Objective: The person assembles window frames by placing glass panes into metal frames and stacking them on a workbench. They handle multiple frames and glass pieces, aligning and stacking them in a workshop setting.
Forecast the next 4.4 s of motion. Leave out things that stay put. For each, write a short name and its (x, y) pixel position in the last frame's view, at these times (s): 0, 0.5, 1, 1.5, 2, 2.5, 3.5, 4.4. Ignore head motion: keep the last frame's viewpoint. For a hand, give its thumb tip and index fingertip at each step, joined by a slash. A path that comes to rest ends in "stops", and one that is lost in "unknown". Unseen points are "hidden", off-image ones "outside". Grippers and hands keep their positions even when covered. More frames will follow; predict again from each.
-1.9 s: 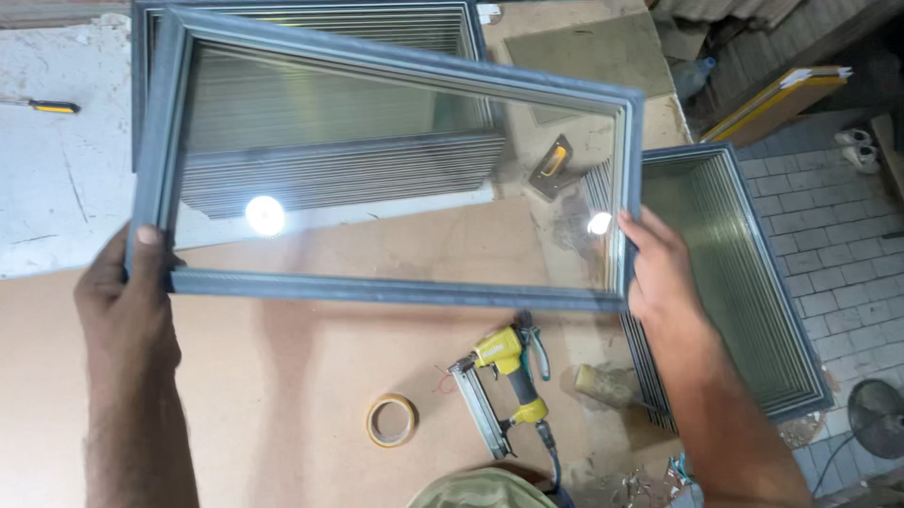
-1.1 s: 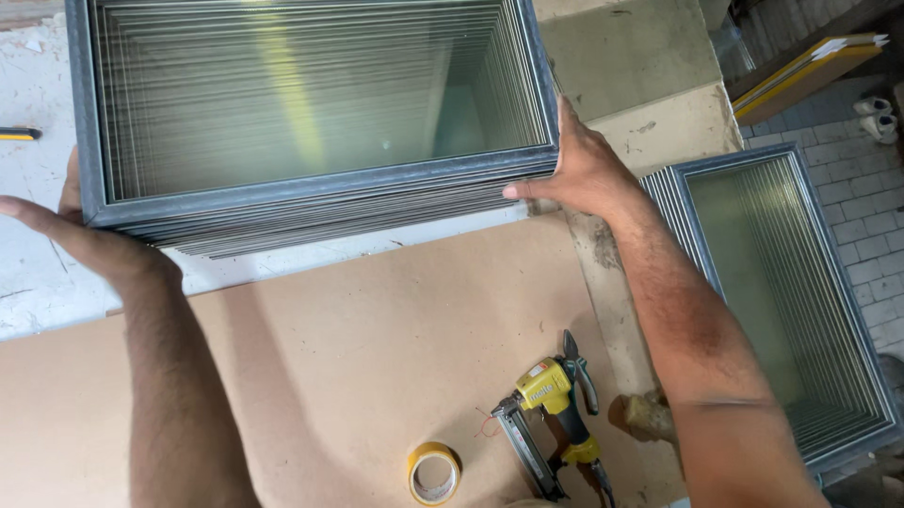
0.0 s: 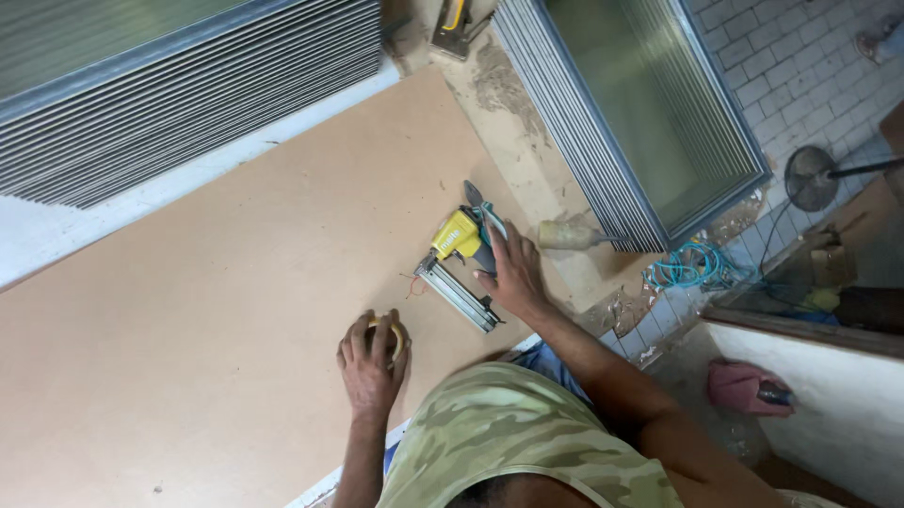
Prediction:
bunch of grey glazed frames: (650, 106) (650, 106) (650, 106) (657, 80) (656, 81) (649, 90) (619, 108) (704, 236)
yellow pneumatic nail gun: (462, 261) (458, 312) (479, 307) stops
teal-handled pliers: (484, 212) (457, 254) (468, 257) stops
right hand: (480, 272)/(493, 225) (481, 318)/(476, 280) (694, 264)/(743, 243) (772, 162)/(773, 152) (772, 162)/(768, 158) (773, 175)/(765, 176) (743, 238)/(720, 235) (830, 330)/(794, 326)

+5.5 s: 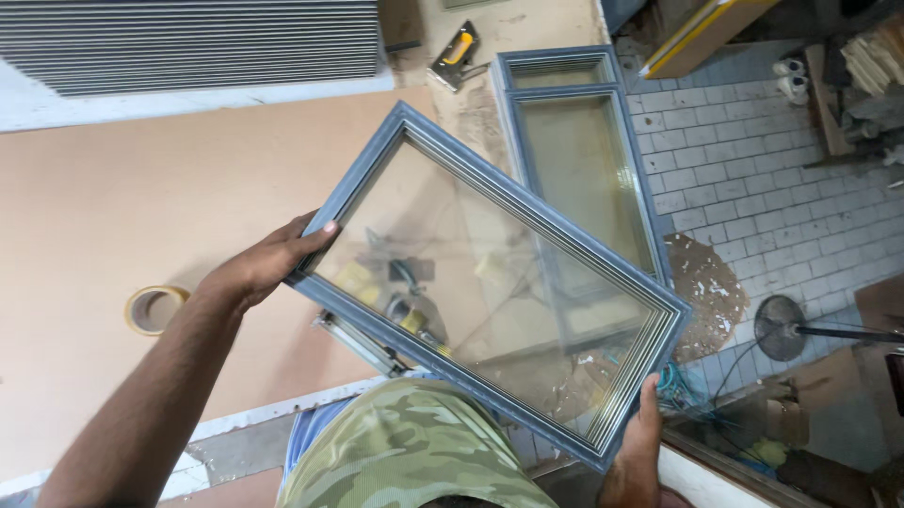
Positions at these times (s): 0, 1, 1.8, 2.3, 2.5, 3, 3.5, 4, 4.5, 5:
bunch of grey glazed frames: (487, 282) (274, 196) (256, 155) (256, 155) (256, 155) (256, 155) (256, 155) (256, 155) hidden hidden
thin bunch of grey glazed frames: (582, 190) (582, 190) (582, 190) (582, 190) (593, 199) (618, 301) (571, 274) (266, 190) (241, 157) (246, 158)
left hand: (332, 226)/(329, 214) (45, 189)/(67, 197) outside unknown
right hand: (653, 383)/(617, 369) (380, 124)/(387, 133) (400, 157)/(411, 159) (623, 337)/(637, 344) (599, 324)/(603, 322) (667, 411)/(670, 406) (662, 403)/(671, 385) (444, 228)/(451, 199) (380, 194)/(406, 150) (393, 209)/(411, 191)

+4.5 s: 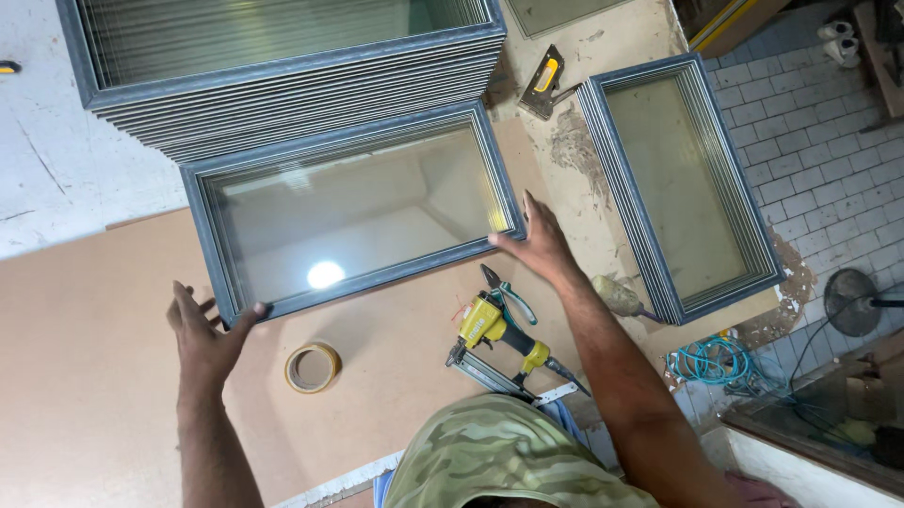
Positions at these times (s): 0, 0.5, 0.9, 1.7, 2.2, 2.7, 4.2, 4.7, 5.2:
thin bunch of grey glazed frames: (681, 183) (681, 183) (681, 183) (639, 179) (670, 269) (698, 297) (351, 214) (321, 184) (321, 184)
bunch of grey glazed frames: hidden hidden hidden hidden (683, 183) (683, 183) (683, 183) (683, 183) (658, 183)
left hand: (256, 311)/(179, 280) (263, 326)/(190, 278) (297, 321)/(218, 295) (647, 286)/(632, 246) (664, 242)/(657, 213) (654, 241)/(648, 227) (266, 322)/(199, 278) (315, 346)/(236, 338) (538, 312)/(516, 294)
right hand: (502, 236)/(524, 191) (514, 249)/(528, 229) (690, 293)/(734, 285) (699, 299)/(698, 297) (781, 386)/(782, 384) (822, 414)/(819, 401) (506, 248)/(522, 217) (589, 269)/(618, 235) (711, 298)/(696, 296)

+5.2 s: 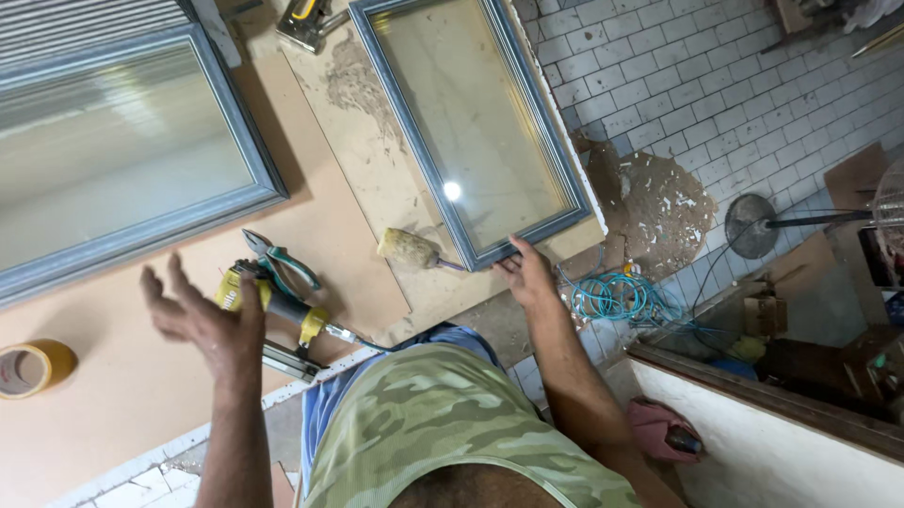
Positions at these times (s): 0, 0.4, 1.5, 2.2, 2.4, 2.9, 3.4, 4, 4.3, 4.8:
bunch of grey glazed frames: (473, 120) (470, 119) (527, 245) (532, 254) (520, 268) (480, 277) (264, 267) (57, 200) (52, 187) (40, 180)
glue bottle with purple nozzle: (411, 250) (420, 254) (328, 250) stops
left hand: (247, 280)/(179, 264) (410, 256)/(422, 229) (446, 233)/(435, 207) (470, 199)/(435, 200) (468, 208)/(439, 210) (380, 245)/(359, 233) outside outside outside outside
right hand: (518, 241)/(512, 241) (515, 227)/(510, 233) (615, 335)/(603, 336) (643, 341)/(613, 337) (639, 347)/(615, 348) (629, 355)/(602, 345) (468, 280)/(453, 274) (221, 114)/(234, 121) (209, 96)/(227, 102) (190, 82)/(225, 119)

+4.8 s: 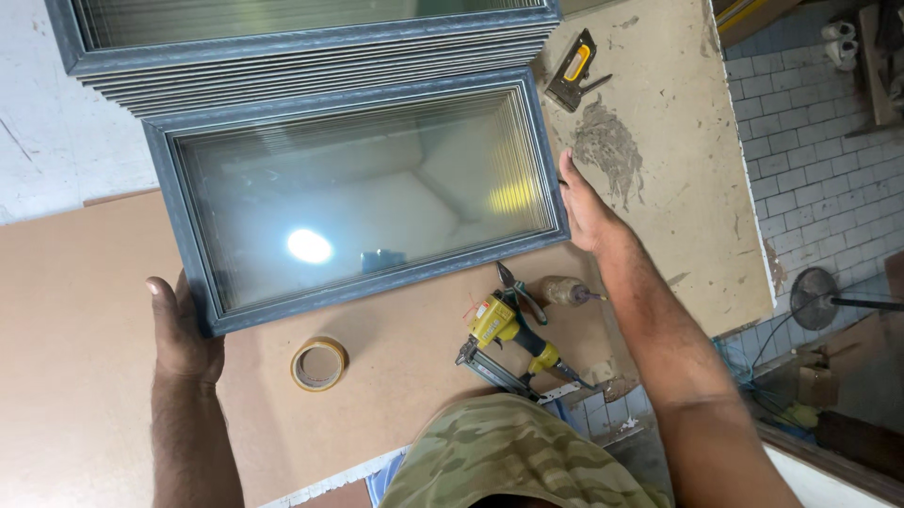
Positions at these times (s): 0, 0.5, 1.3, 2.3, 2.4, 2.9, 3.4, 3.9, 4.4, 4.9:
bunch of grey glazed frames: (362, 198) (392, 200) stops
glue bottle with purple nozzle: (564, 291) (564, 291) (679, 224) (689, 212) stops
left hand: (143, 282)/(211, 250) (125, 337)/(151, 296) (482, 277)/(441, 264) (452, 297)/(411, 302) (455, 294)/(414, 301) (466, 291)/(414, 300) (467, 293)/(407, 296) (468, 292)/(409, 300) (471, 292)/(411, 296) (471, 290)/(421, 299)
right hand: (566, 150)/(530, 170) (615, 209)/(579, 205) (662, 234)/(693, 220) (551, 221)/(566, 211) (551, 219)/(568, 209) (546, 217)/(562, 198) (546, 225)/(550, 204) stops

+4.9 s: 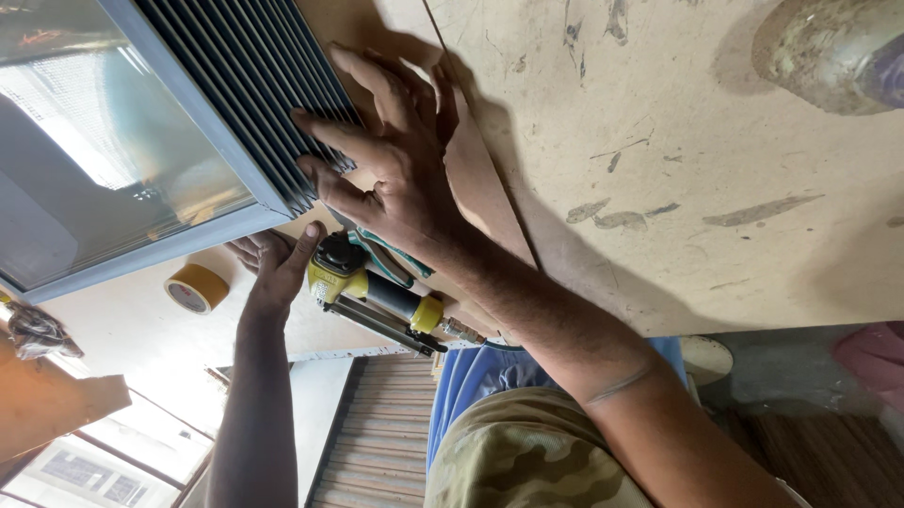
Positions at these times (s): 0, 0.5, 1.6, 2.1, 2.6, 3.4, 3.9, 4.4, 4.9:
glue bottle with purple nozzle: (833, 56) (833, 56) (833, 56) (833, 56) (833, 56) (833, 56) (813, 61) (639, 135) (534, 180)
left hand: (317, 231)/(290, 224) (318, 227)/(231, 215) (280, 377)/(231, 366) outside outside outside outside/(816, 121) outside outside
right hand: (308, 167)/(305, 128) (307, 171)/(267, 155) (755, 452)/(765, 435) outside outside unknown

